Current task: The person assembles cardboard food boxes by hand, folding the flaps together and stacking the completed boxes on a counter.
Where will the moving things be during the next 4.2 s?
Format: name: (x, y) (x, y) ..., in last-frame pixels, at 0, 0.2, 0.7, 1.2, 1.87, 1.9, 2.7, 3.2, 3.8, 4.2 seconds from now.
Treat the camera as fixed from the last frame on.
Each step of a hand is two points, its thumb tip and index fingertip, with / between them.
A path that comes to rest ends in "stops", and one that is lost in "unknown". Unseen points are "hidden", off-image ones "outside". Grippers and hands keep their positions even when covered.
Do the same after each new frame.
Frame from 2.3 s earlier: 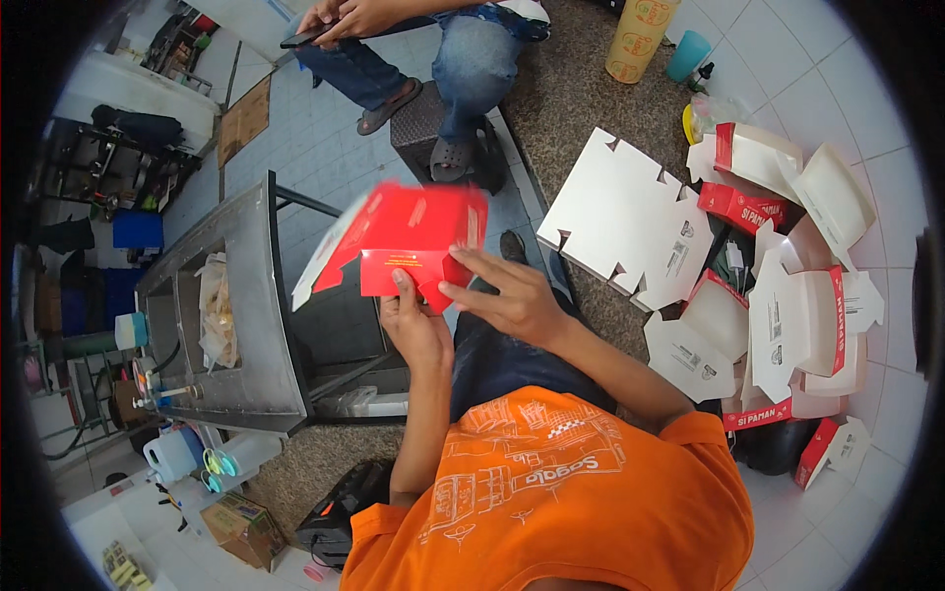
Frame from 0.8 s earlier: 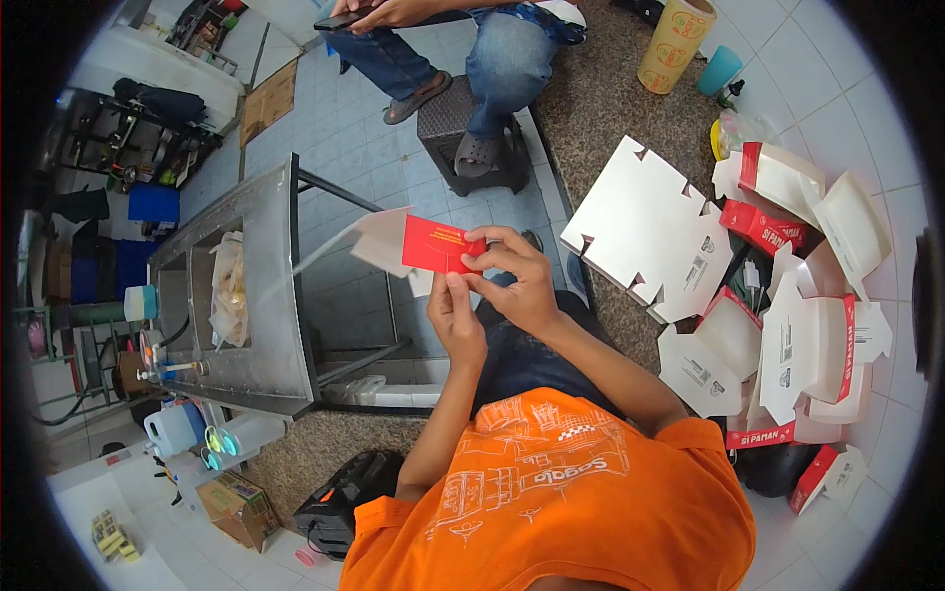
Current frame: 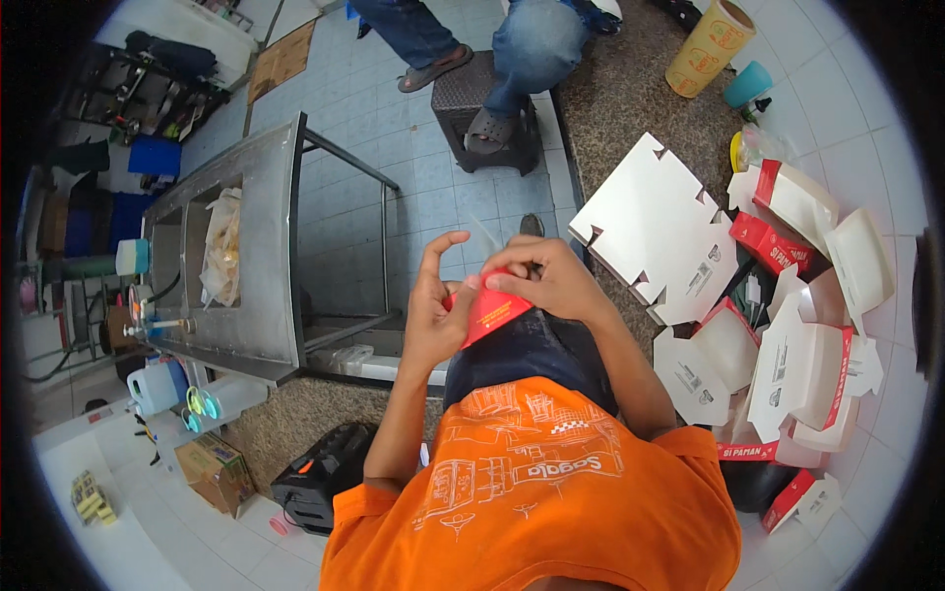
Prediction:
red and white cardboard food box: (487, 306) (489, 296) (458, 246) (500, 320) (503, 332) (500, 326) (416, 241) (493, 274) (508, 213) (512, 151)
left hand: (476, 276)/(462, 236) (473, 274)/(458, 229) (422, 298)/(418, 277) (501, 320)/(512, 326) (510, 336)/(512, 342) (497, 320)/(502, 325) (410, 251)/(444, 243) (338, 272)/(366, 207) (452, 227)/(476, 208) (435, 125)/(476, 109)
right hand: (496, 282)/(489, 253) (484, 327)/(475, 268) (527, 230)/(535, 206) (513, 305)/(496, 289) (497, 289)/(484, 287) (504, 283)/(493, 278) (461, 268)/(463, 251) (503, 250)/(523, 210) (587, 182)/(584, 179) (597, 143)/(595, 138)

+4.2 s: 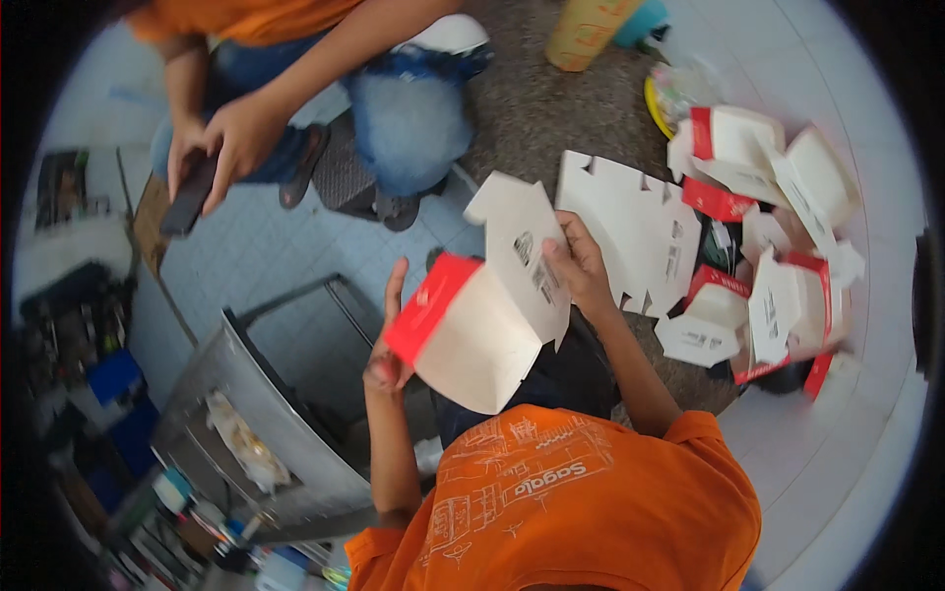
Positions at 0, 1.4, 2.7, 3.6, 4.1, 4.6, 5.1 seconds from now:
red and white cardboard food box: (475, 313) (691, 356) (691, 326) (645, 219) (662, 231) stops
red and white cardboard food box: (794, 303) (794, 303) (794, 303) (615, 216) hidden hidden hidden
left hand: (407, 368)/(399, 262) (677, 346)/(710, 295) (614, 275)/(614, 260) (596, 248)/(602, 242) (593, 252)/(601, 243) (592, 248)/(605, 210) (601, 257)/(611, 208)
right hand: (545, 241)/(535, 225) (685, 390)/(690, 375) (697, 352)/(702, 340) (671, 232)/(688, 225) (616, 249)/(633, 231) (615, 217)/(623, 217) (602, 217)/(610, 215)

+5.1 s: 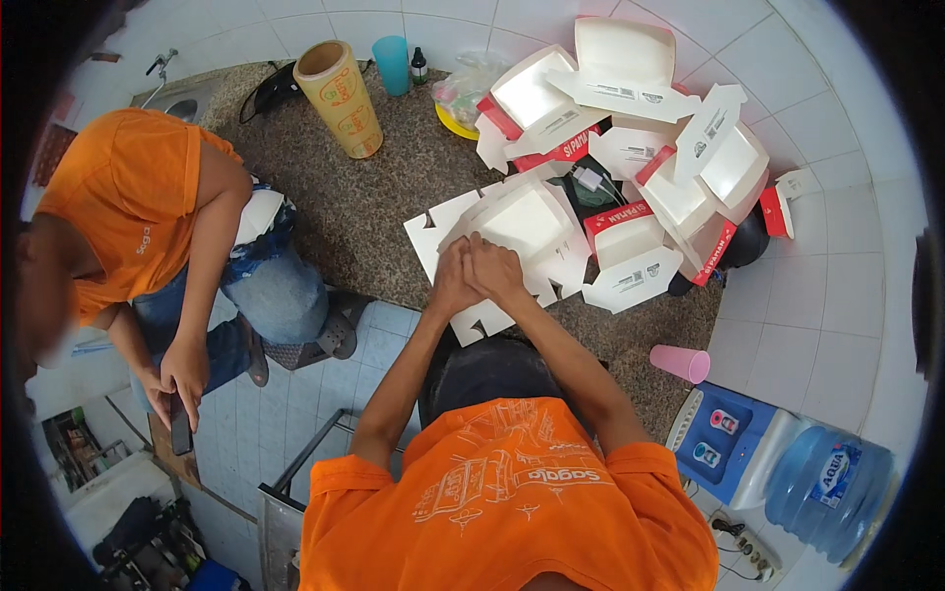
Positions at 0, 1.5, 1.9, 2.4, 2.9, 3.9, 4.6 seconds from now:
red and white cardboard food box: (524, 222) (469, 221) (479, 221) hidden hidden hidden hidden
red and white cardboard food box: (675, 197) (527, 251) (513, 275) (499, 234) (510, 234) (524, 223) (516, 234)
left hand: (495, 281)/(473, 239) (478, 296)/(480, 280) (473, 294)/(476, 281) (480, 292)/(478, 281) (484, 288)/(479, 277) (487, 280)/(466, 234) (507, 284)/(472, 238)
right hand: (468, 253)/(477, 245) (553, 216)/(554, 190) (526, 224)/(530, 212) (526, 200)/(540, 186) (525, 218)/(549, 197) (480, 250)/(486, 240) (543, 190)/(549, 191)

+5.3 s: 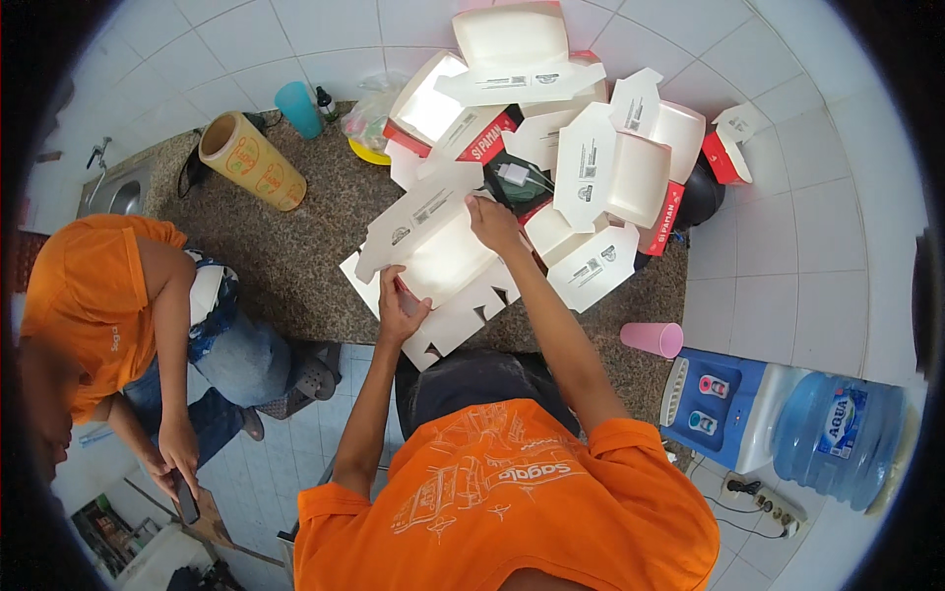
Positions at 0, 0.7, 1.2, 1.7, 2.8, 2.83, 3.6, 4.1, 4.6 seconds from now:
red and white cardboard food box: (625, 177) (637, 152) (436, 254) (440, 252) (457, 239) (459, 235) (452, 257) stops
red and white cardboard food box: (512, 47) (512, 47) (512, 47) (512, 47) (512, 47) (512, 47) (512, 47) (512, 47) (571, 50)
left hand: (429, 300)/(402, 267) (428, 300)/(404, 264) (426, 315)/(426, 304) (444, 315)/(435, 309) (442, 303)/(410, 271) (444, 303)/(411, 271) (442, 300)/(410, 270) (451, 307)/(407, 270) (454, 317)/(404, 275)
right hand: (469, 196)/(470, 202) (677, 138)/(682, 125) (469, 227)/(472, 207) (473, 217)/(482, 194) (414, 284)/(424, 276) (414, 285)/(423, 278) (473, 194)/(480, 207) (491, 123)/(528, 102) (628, 98)/(653, 84)

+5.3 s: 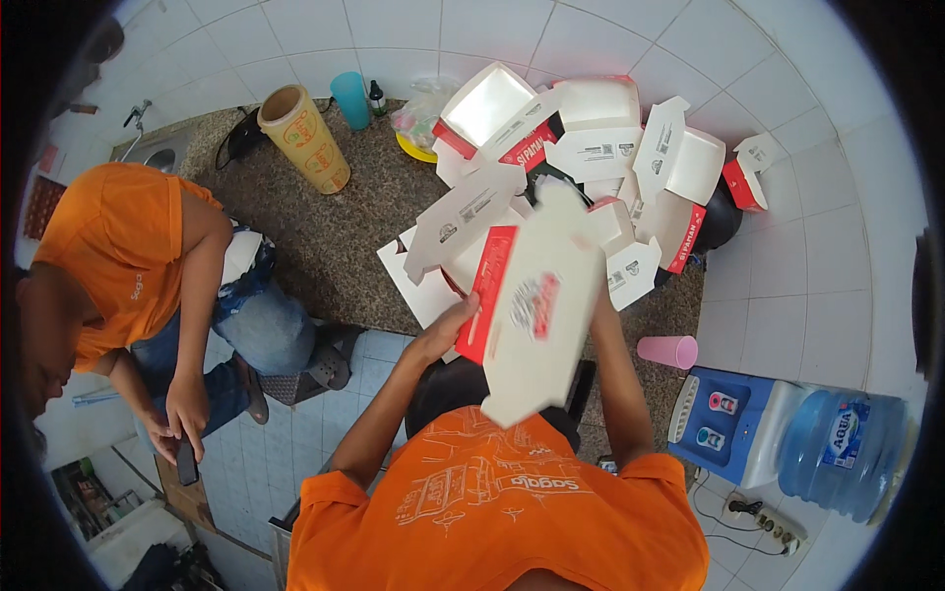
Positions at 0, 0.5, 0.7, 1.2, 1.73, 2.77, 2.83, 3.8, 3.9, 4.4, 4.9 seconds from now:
red and white cardboard food box: (532, 303) (467, 252) (490, 249) (488, 252) (487, 256) (464, 254) (480, 247) (483, 238) (465, 231) (465, 231) (476, 249)
red and white cardboard food box: (487, 109) (487, 109) (487, 109) (487, 109) (487, 109) (487, 109) (487, 109) (490, 83) (490, 77) (533, 300) (549, 289)
left hand: (475, 292)/(497, 297) (477, 313)/(477, 299) (482, 316)/(478, 307) (479, 311)/(472, 305) (481, 317)/(469, 303) (486, 307)/(438, 265) (487, 307)/(441, 262) (470, 315)/(433, 269) (444, 319)/(419, 286) (514, 388)/(456, 254) (488, 318)/(481, 270)
right hand: (548, 254)/(548, 240) (517, 231)/(526, 224) (532, 218)/(541, 212) (533, 219)/(542, 208) (487, 318)/(483, 301) (496, 212)/(503, 205) (512, 203)/(519, 202) (559, 103)/(561, 115) (598, 111)/(595, 114) (635, 241)/(642, 227) (550, 258)/(554, 246)

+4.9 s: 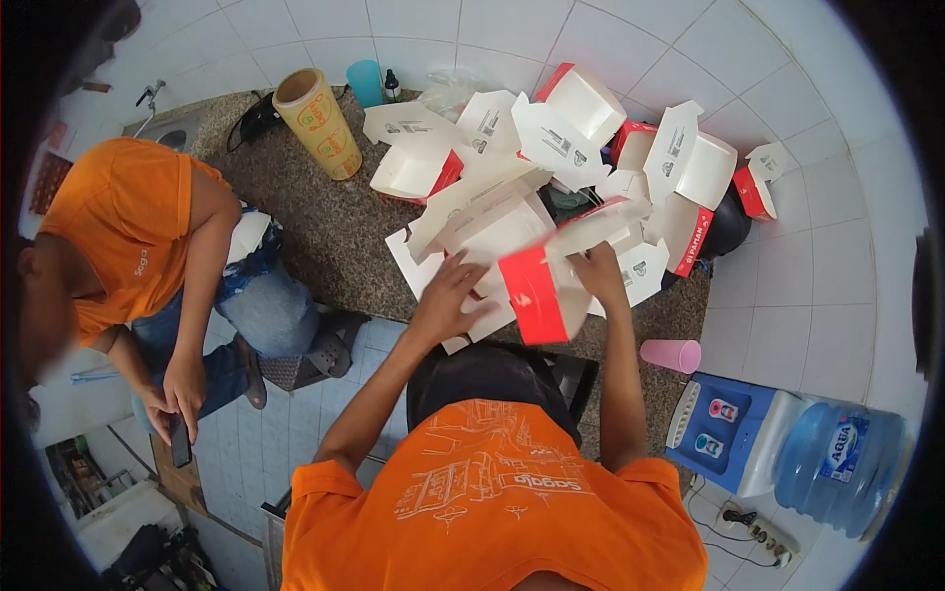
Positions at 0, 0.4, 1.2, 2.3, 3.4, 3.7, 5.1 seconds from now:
red and white cardboard food box: (558, 281) (498, 233) (508, 243) (507, 226) (501, 233) (503, 230) hidden
red and white cardboard food box: (576, 112) (576, 112) (576, 112) (576, 112) (576, 112) (577, 110) (484, 234)
left hand: (494, 310)/(489, 261) (478, 298)/(476, 284) (471, 296)/(461, 272) (481, 299)/(451, 257) (496, 292)/(458, 251) (496, 289)/(454, 247) (494, 292)/(494, 275)
right hand: (559, 253)/(564, 241) (524, 205)/(529, 187) (482, 293)/(488, 280) (463, 272)/(468, 259) (526, 186)/(522, 188) (552, 149)/(552, 139) (514, 220)/(518, 207)

